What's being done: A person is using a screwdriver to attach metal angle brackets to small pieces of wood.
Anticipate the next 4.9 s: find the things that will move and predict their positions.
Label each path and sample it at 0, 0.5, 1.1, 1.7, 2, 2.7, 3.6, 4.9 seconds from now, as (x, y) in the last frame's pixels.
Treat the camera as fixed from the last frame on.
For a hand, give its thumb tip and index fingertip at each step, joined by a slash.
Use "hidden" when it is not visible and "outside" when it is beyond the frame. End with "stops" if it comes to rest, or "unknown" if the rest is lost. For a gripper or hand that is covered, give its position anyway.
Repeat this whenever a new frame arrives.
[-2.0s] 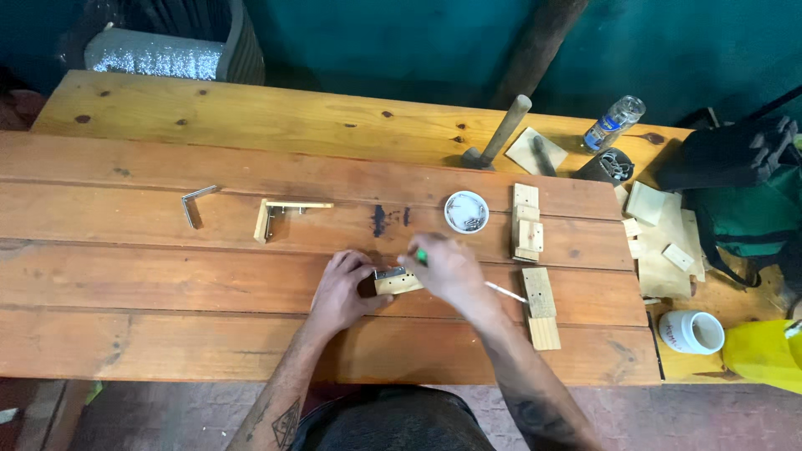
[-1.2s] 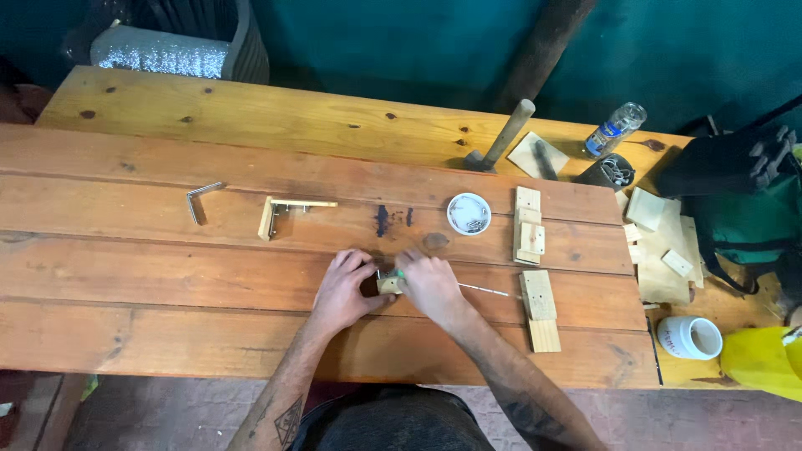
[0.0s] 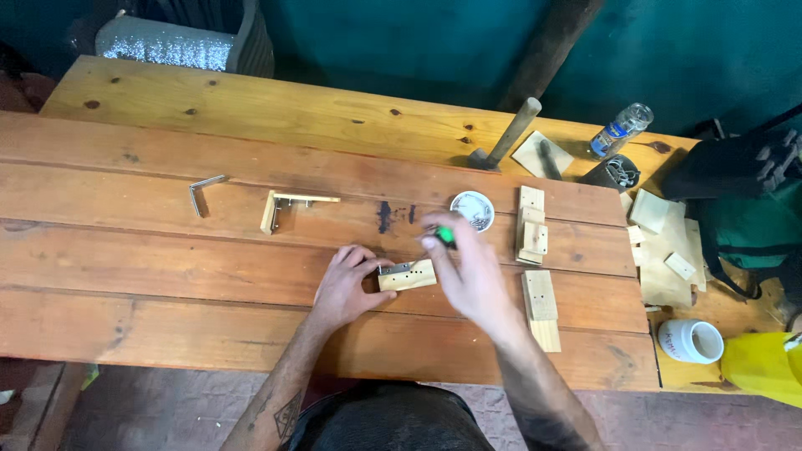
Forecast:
green-handled screwdriver: (442, 236) (428, 246) (426, 242) (413, 246) (419, 239) (419, 235) (420, 245) (415, 244)
right hand: (427, 237)/(421, 216) (411, 249)/(409, 229) (407, 249)/(429, 236) (404, 249)/(401, 235) (414, 237)/(420, 225) (416, 237)/(412, 215) (426, 250)/(419, 227) (432, 245)/(409, 225)

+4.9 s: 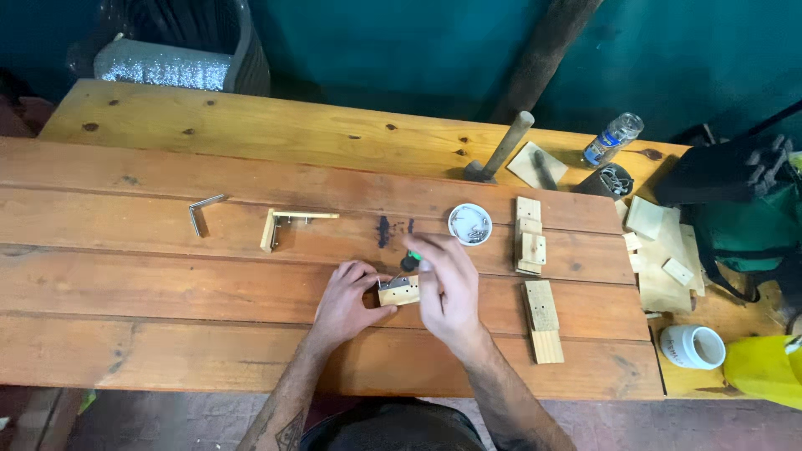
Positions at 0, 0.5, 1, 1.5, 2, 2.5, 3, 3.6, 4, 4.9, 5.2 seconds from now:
green-handled screwdriver: (412, 259) (406, 263) (400, 268) (400, 284) (399, 287) (463, 230) (431, 303) (504, 330) (505, 328) (559, 321) (537, 321)
small wooden block with many holes: (401, 293) (398, 294) (393, 293) (388, 294) (387, 296) (409, 290) (409, 299) (490, 307) (490, 308) (494, 322) (494, 322)
metal angle bracket: (392, 282) (390, 283) (383, 284) (381, 283) (380, 283) (393, 282) (392, 286) (373, 293) stops
left hand: (392, 310)/(391, 282) (392, 310)/(391, 280) (391, 309)/(389, 281) (389, 309)/(381, 281) (387, 307)/(377, 285) (392, 311)/(387, 281) (379, 282)/(381, 278) (372, 274)/(373, 283) stops
right hand: (430, 259)/(406, 240) (416, 264)/(393, 243) (396, 273)/(385, 247) (389, 293)/(396, 282) (389, 291)/(388, 279) (441, 222)/(468, 230) (419, 322)/(418, 286) (481, 333)/(499, 313) (482, 332)/(501, 314) (536, 314)/(552, 311) (514, 317)/(525, 312)

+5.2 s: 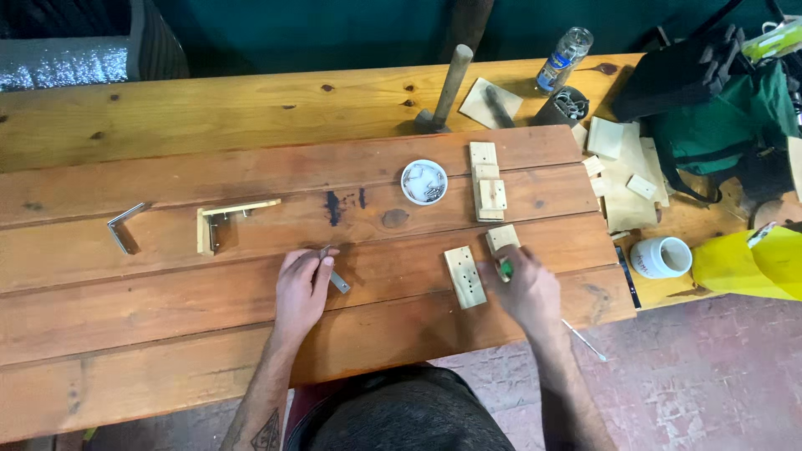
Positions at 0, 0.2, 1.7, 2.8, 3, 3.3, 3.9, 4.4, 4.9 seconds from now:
green-handled screwdriver: (506, 268) (473, 278) (464, 272) (450, 284) (448, 282) (452, 274) (469, 271) stops
small wooden block with many holes: (465, 277) (457, 269) (447, 253) (420, 269) (420, 280) (438, 268) (461, 254) stops
metal angle bracket: (336, 278) (335, 279) (330, 278) (331, 280) (330, 279) (330, 280) (326, 276) (154, 259) (118, 217)
left hand: (331, 258)/(333, 268) (330, 259)/(331, 271) (329, 259)/(334, 266) (329, 258)/(331, 272) (329, 258)/(331, 271) (330, 258)/(332, 269) (325, 258)/(326, 268) (152, 246)/(163, 242) (126, 228)/(128, 225)
right hand: (483, 268)/(494, 260) (453, 292)/(467, 264) (450, 274)/(456, 264) (436, 294)/(438, 270) (440, 290)/(430, 268) (442, 278)/(437, 261) (457, 286)/(457, 257) stops

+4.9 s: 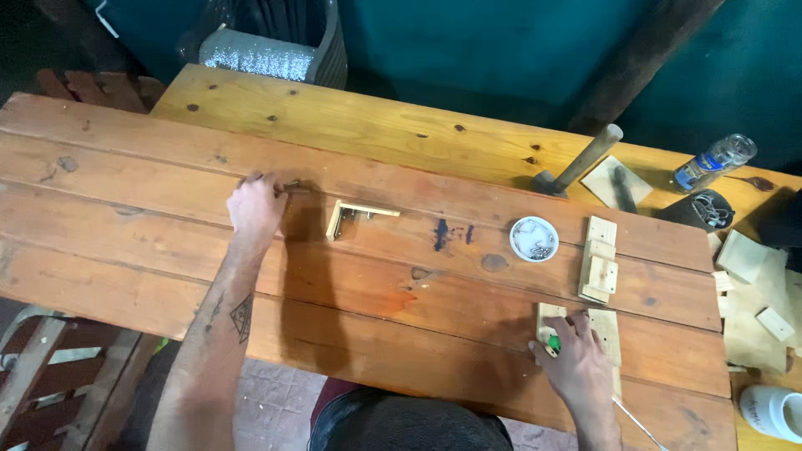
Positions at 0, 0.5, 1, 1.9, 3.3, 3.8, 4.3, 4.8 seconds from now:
green-handled screwdriver: (554, 342) (550, 345) (550, 352) (616, 360) (640, 286) (635, 321) (633, 342) (647, 327)
small wooden block with many holes: (549, 326) (548, 324) (550, 325) (564, 349) stops
stack of small wooden pieces: (601, 272) (601, 272) (601, 272) (601, 272) (635, 272) (611, 275) stops
left hand: (277, 197)/(279, 195) (298, 196)/(296, 184) (405, 283)/(408, 262) (408, 289)/(411, 263) (412, 289)/(412, 261) stops
right hand: (534, 347)/(547, 326) (530, 346)/(543, 329) (529, 355)/(542, 330) (589, 353)/(606, 350) (615, 279)/(641, 283) (601, 309)/(640, 309) (602, 338)/(628, 319) (625, 321)/(639, 314)

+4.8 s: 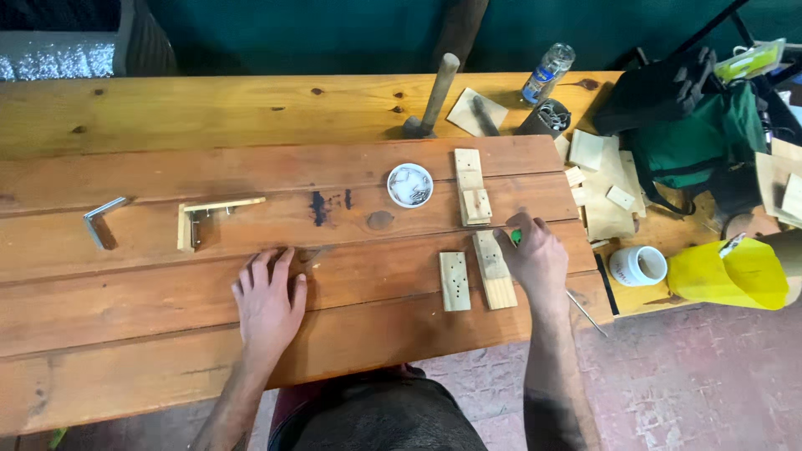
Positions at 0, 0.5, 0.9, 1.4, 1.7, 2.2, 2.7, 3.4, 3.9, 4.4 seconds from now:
green-handled screwdriver: (516, 237) (467, 295) (482, 289) (480, 286) (494, 277) (445, 294) (494, 327) (460, 293) (488, 213) (466, 256)
small wooden block with many holes: (455, 281) (451, 278) (465, 271) (441, 290) (441, 290) (426, 278) (463, 287) (446, 273) (449, 281) (449, 281)
right hand: (498, 238)/(508, 228) (445, 302)/(462, 278) (459, 294)/(477, 276) (456, 286)/(470, 274) (471, 274)/(482, 267) (424, 301)/(437, 269) (484, 287)/(471, 269) (439, 295)/(455, 274) (464, 216)/(486, 214) (446, 258)/(467, 258)

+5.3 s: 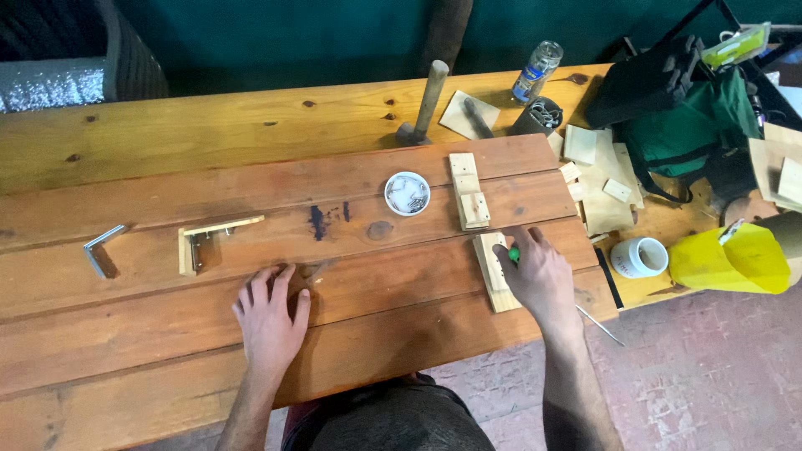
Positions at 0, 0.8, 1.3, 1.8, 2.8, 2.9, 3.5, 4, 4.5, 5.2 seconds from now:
green-handled screwdriver: (514, 254) (335, 324) (333, 323) (338, 291) (351, 293) (351, 292) (357, 285) (392, 256) (371, 265) (367, 265)
L-shaped wooden assembly with bracket: (205, 237) (205, 237) (219, 228) (292, 276) (302, 296) (303, 294) (318, 289) (332, 283) stops
left hand: (305, 293)/(291, 267) (278, 293)/(281, 271) (212, 237)/(217, 222) (287, 290)/(298, 252) (281, 307)/(265, 258) (297, 337)/(269, 262) (316, 302)/(302, 269) (332, 293)/(317, 269) stops
right hand: (498, 249)/(508, 241) (329, 335)/(323, 295) (328, 334)/(325, 305) (327, 300)/(320, 273) (344, 297)/(334, 272) (345, 297)/(331, 270) (353, 293)/(335, 262) (376, 263)/(371, 254) (352, 269)/(350, 266) (347, 271)/(346, 267)

